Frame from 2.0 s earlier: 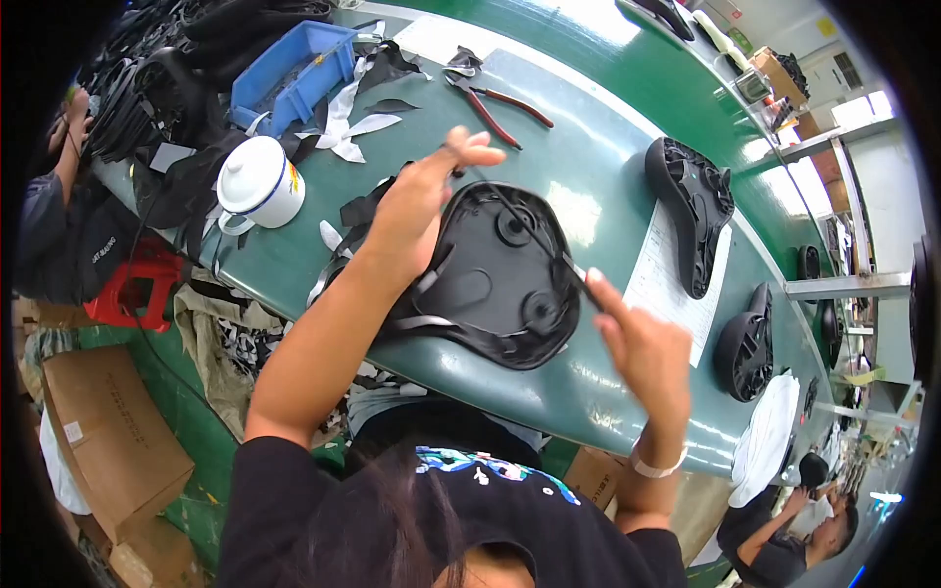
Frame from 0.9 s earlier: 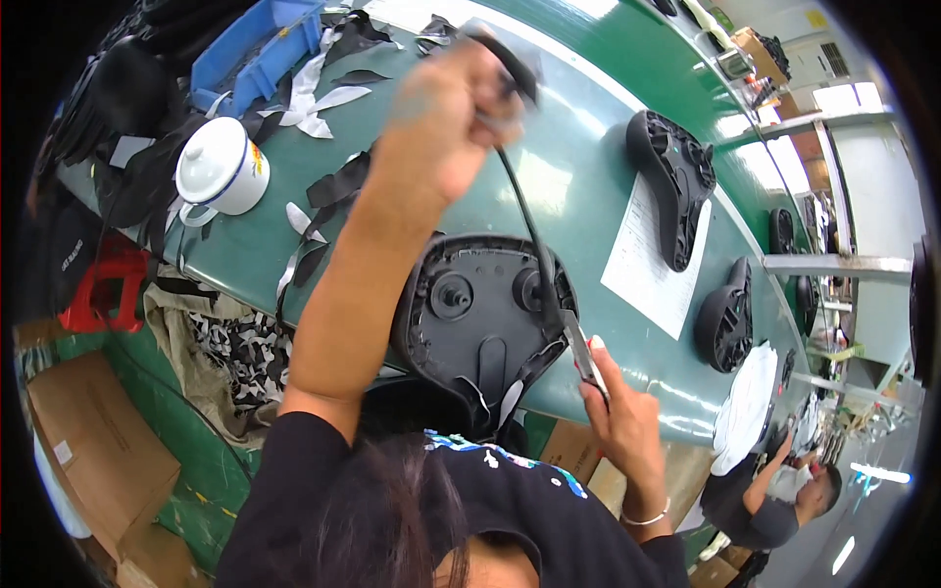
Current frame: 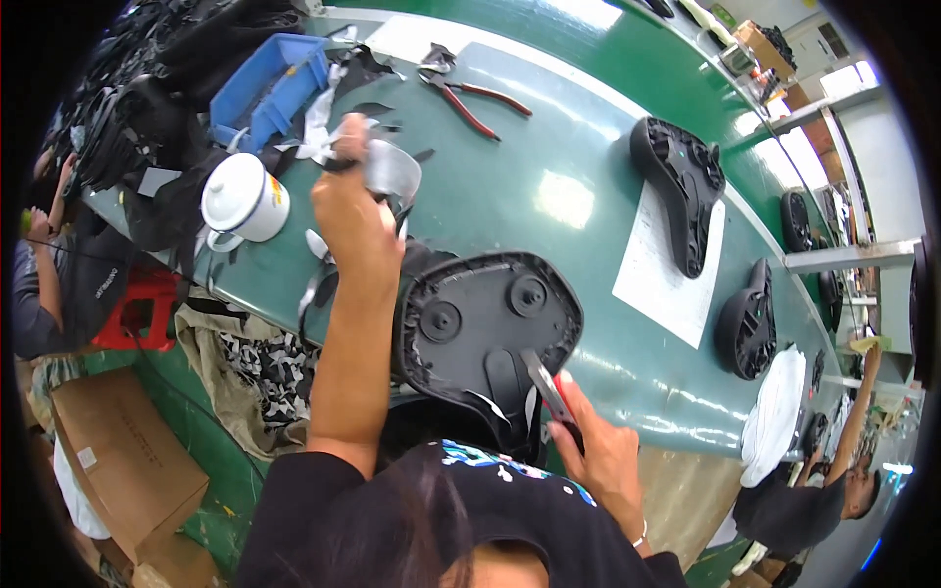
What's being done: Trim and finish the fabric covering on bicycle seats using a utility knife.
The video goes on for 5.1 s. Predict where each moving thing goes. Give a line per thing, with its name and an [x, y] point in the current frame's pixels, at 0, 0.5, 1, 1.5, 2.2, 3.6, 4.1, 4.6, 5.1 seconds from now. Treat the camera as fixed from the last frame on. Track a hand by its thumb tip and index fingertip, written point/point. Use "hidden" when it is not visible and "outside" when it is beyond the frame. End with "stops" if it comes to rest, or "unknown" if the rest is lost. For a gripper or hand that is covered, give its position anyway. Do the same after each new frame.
red utility knife: [553, 394] [711, 341] [677, 183] [591, 296] [555, 390] [568, 283] [569, 251] [618, 303] [608, 288]
black bicycle seat: [490, 329] [532, 82] outside stops
black bicycle seat with green sticker: [679, 184] [679, 184] [702, 189] [484, 300] [451, 309] [461, 293] [496, 316] [513, 302] [515, 257]
black and white fabric strip: [379, 169] [444, 195] [412, 358] hidden hidden hidden hidden hidden hidden
black and white fabric strip: hidden hidden hidden hidden hidden [527, 194] [451, 249] [289, 167] [358, 218]
left hand: [375, 125]/[394, 154] [449, 139]/[442, 135] [421, 273]/[415, 275] [491, 229]/[489, 226] [428, 235]/[429, 229] [519, 209]/[508, 197] [417, 211]/[475, 244] [250, 231]/[255, 180] [491, 257]/[472, 198]
right hand: [559, 427]/[576, 375] [669, 334]/[697, 317] [647, 185]/[657, 179] [572, 325]/[586, 280] [549, 412]/[571, 364] [572, 309]/[580, 257] [596, 269]/[564, 238] [636, 330]/[624, 285] [611, 326]/[616, 275]

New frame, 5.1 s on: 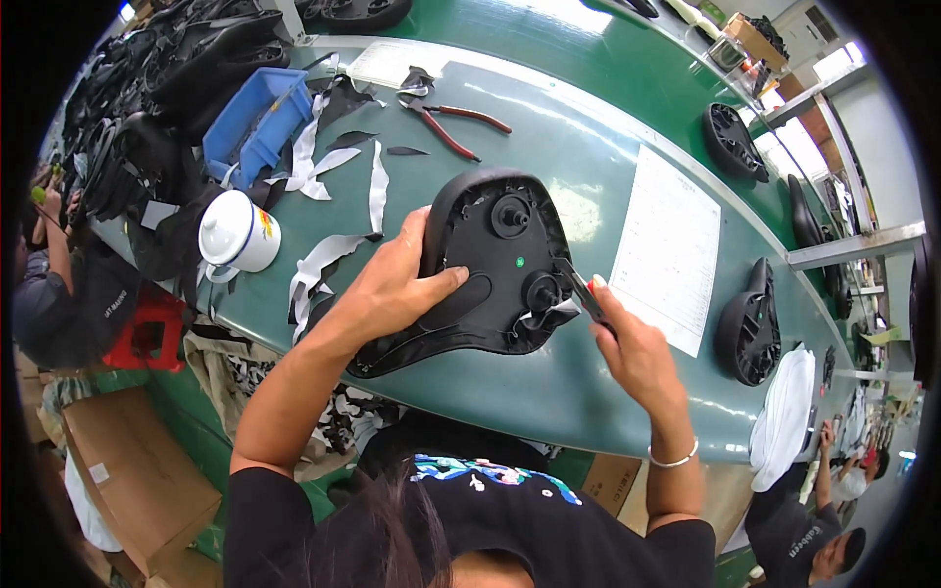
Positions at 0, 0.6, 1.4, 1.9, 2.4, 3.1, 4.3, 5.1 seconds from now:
red utility knife: [587, 298] [595, 314] [563, 370] [546, 437] [742, 261] [672, 103] [555, 376] [555, 276]
black bicycle seat with green sticker: [488, 275] [482, 280] [476, 300] [488, 340] [482, 380] outside hidden hidden
black bicycle seat with green sticker: [734, 143] [734, 143] [734, 143] [734, 143] [734, 143] [669, 65] [447, 306] [414, 336]
left hand: [462, 278]/[442, 220] [457, 290]/[428, 225] [456, 324]/[418, 270] [510, 412]/[453, 346] [438, 389]/[439, 331] [557, 224]/[557, 213] [442, 244]/[438, 229] [506, 301]/[493, 283]
right hand: [593, 336]/[593, 285] [594, 338]/[604, 290] [554, 396]/[580, 346] [550, 453]/[570, 411] [705, 272]/[732, 261] [655, 105]/[663, 105] [551, 409]/[565, 363] [546, 321]/[568, 260]

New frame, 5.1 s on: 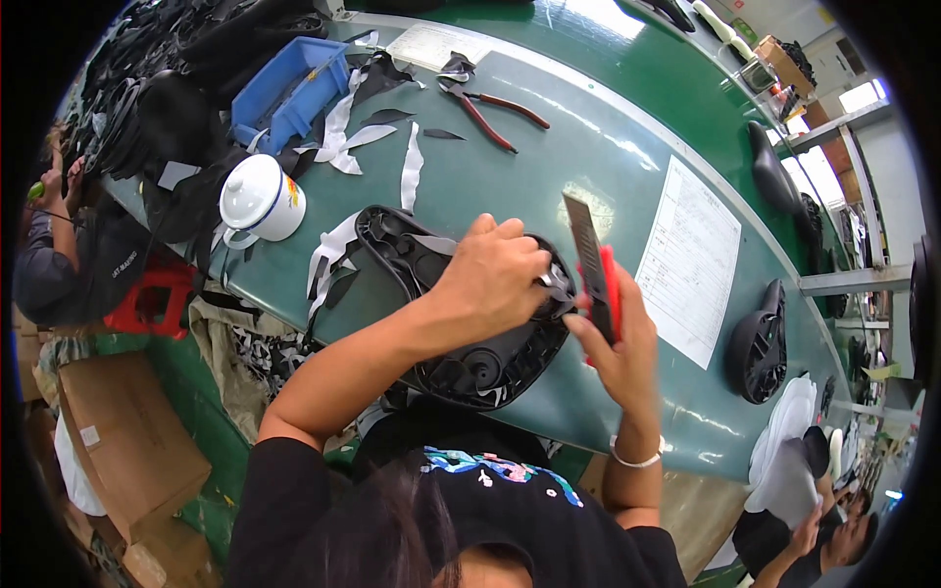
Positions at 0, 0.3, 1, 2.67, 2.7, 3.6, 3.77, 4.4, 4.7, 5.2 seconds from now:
red utility knife: [595, 276] [590, 304] [585, 343] [597, 351] [597, 352] [576, 381] [580, 384] [713, 177] [722, 120] [715, 191]
black bicycle seat with green sticker: [470, 316] [485, 314] [494, 301] [493, 359] [493, 360] [519, 15] stops
black bicycle seat with green sticker: [773, 169] [773, 169] [773, 169] [773, 169] [773, 169] [773, 169] [773, 169] [773, 169] [696, 35] [597, 125]
black and white fabric strip: [550, 279] [542, 252] [492, 164] [400, 204] [411, 203] [320, 164] [446, 219] [531, 405] stops
left hand: [543, 295]/[533, 275] [553, 274]/[525, 278] [502, 161]/[509, 178] [400, 195]/[392, 227] [413, 193]/[407, 222] [296, 167]/[315, 161] [450, 231]/[449, 219] [575, 238]/[575, 236] [565, 206]/[553, 218] [505, 131]/[510, 117]
right hand: [581, 319]/[610, 262] [600, 346]/[599, 292] [602, 375]/[605, 326] [622, 382]/[603, 331] [621, 382]/[603, 331] [575, 419]/[592, 363] [580, 407]/[605, 356] [692, 179]/[705, 171] [709, 102]/[716, 105] [702, 201]/[701, 188]

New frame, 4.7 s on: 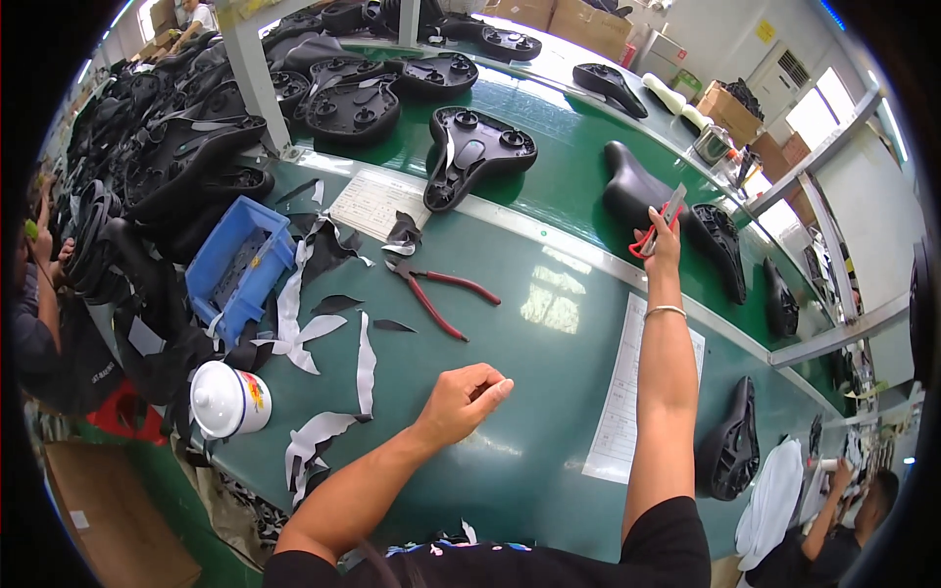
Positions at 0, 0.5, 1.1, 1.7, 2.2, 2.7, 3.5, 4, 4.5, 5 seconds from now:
red utility knife: [662, 223] [658, 326] [689, 257] [552, 475] [534, 497] [558, 485] [507, 452] [521, 486] [531, 501] [523, 510]
black bicycle seat with green sticker: [635, 187] [519, 342] [523, 353] [447, 479] [433, 491] [401, 482] [414, 534] [420, 535] [420, 539] [430, 523]
black bicycle seat with green sticker: [718, 247] [718, 247] [676, 220] [595, 309] stops
black and white fabric strip: hidden hidden hidden hidden hidden hidden hidden [465, 466] [482, 475] [485, 463]
left hand: [504, 385]/[494, 393] [433, 346]/[441, 297] [464, 375]/[479, 329] [434, 417]/[430, 392] [427, 432]/[421, 416] [361, 466]/[352, 433] [481, 478]/[470, 459] [474, 477]/[458, 484] [484, 476]/[478, 472] [482, 436]/[472, 455]
right hand: [647, 209]/[655, 206] [644, 342]/[643, 325] [671, 253]/[680, 248] [557, 487]/[566, 452] [534, 522]/[538, 489] [524, 502]/[562, 459] [495, 482]/[508, 435] [548, 519]/[533, 484] [539, 524]/[541, 490] [532, 531]/[534, 493]

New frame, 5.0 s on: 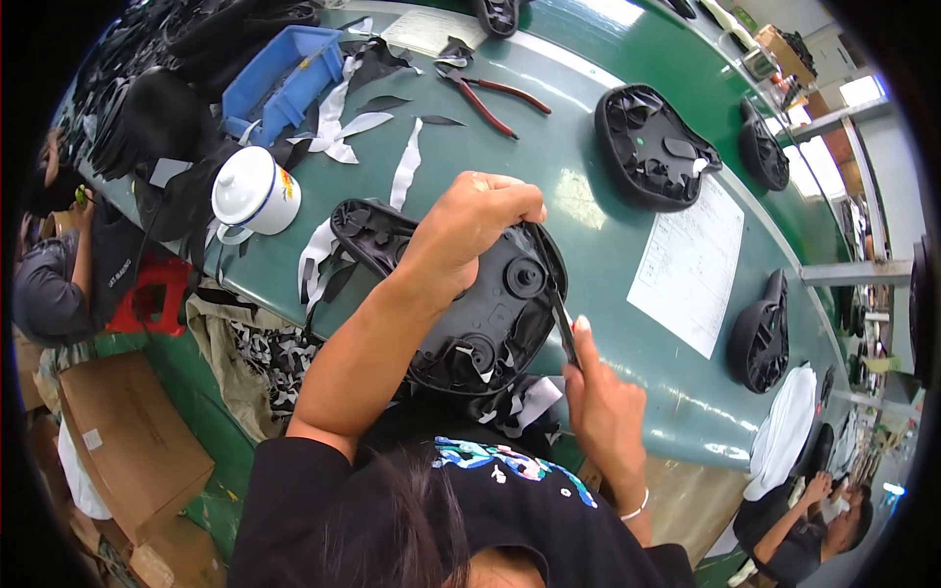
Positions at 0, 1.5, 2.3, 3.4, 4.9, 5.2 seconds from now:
red utility knife: [568, 335] [572, 286] [588, 326] [753, 199] [456, 128] [469, 140]
black bicycle seat with green sticker: [473, 301] [478, 261] [490, 357] outside hidden hidden
red-handled pliers: [490, 97] [490, 97] [490, 97] [490, 97] [498, 107] [553, 135]
black and white fabric strip: [541, 243] [495, 170] [527, 308] [569, 313] [488, 266] [488, 266]
left hand: [541, 209]/[527, 232] [487, 149]/[477, 167] [518, 329]/[517, 295] [557, 292]/[562, 289] [460, 123]/[479, 129] [476, 136]/[496, 136]
right hand: [574, 366]/[583, 313] [594, 318]/[588, 276] [606, 362]/[597, 314] [725, 191]/[737, 192] [491, 117]/[502, 97] [540, 156]/[560, 157]

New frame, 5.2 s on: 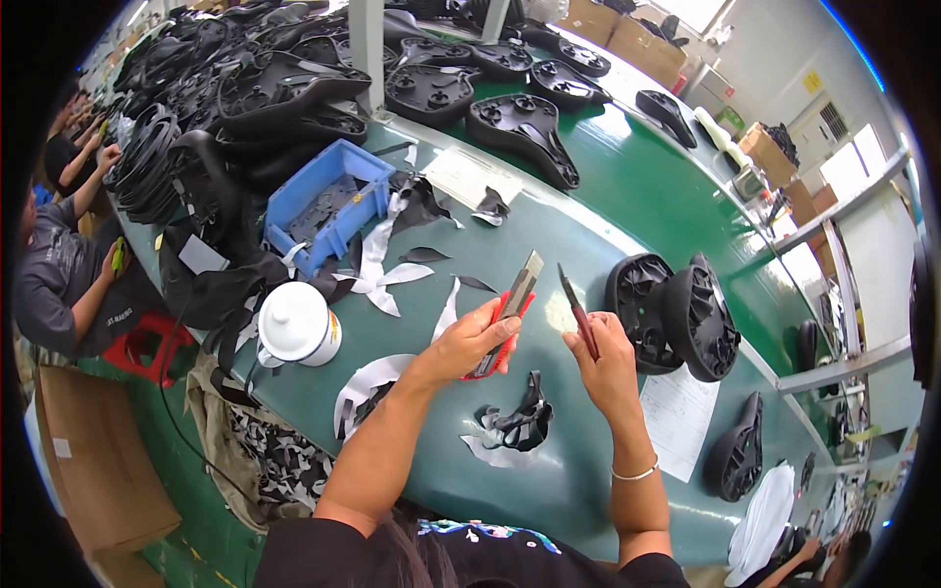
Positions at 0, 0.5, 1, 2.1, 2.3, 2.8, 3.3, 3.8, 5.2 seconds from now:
red utility knife: [509, 313] [519, 326] [511, 342] [578, 347] [731, 404] [730, 401] [722, 436] [600, 454] [612, 399]
black bicycle seat with green sticker: [701, 319] [701, 319] [701, 319] [701, 319] [701, 319] [698, 337] [694, 368] [490, 412] [499, 461]
red-handled pliers: [578, 312] [573, 322] [575, 335] [524, 271] stops
black and white fabric strip: [512, 423] [512, 423] [512, 423] [512, 423] [522, 438] [555, 511] stops
left hand: [518, 316]/[529, 307] [528, 335]/[535, 324] [529, 334]/[525, 350] [540, 338]/[555, 331] [561, 410]/[553, 406] [523, 324]/[538, 344] [528, 336]/[542, 344] [507, 362]/[498, 350] [500, 429]/[496, 396]
right hand: [566, 333]/[581, 331] [574, 345]/[585, 345] [562, 364]/[570, 369] [568, 372]/[583, 349] [704, 395]/[717, 388] [717, 391]/[721, 389] [699, 431]/[708, 414] [591, 473]/[612, 435] [573, 427]/[598, 389]

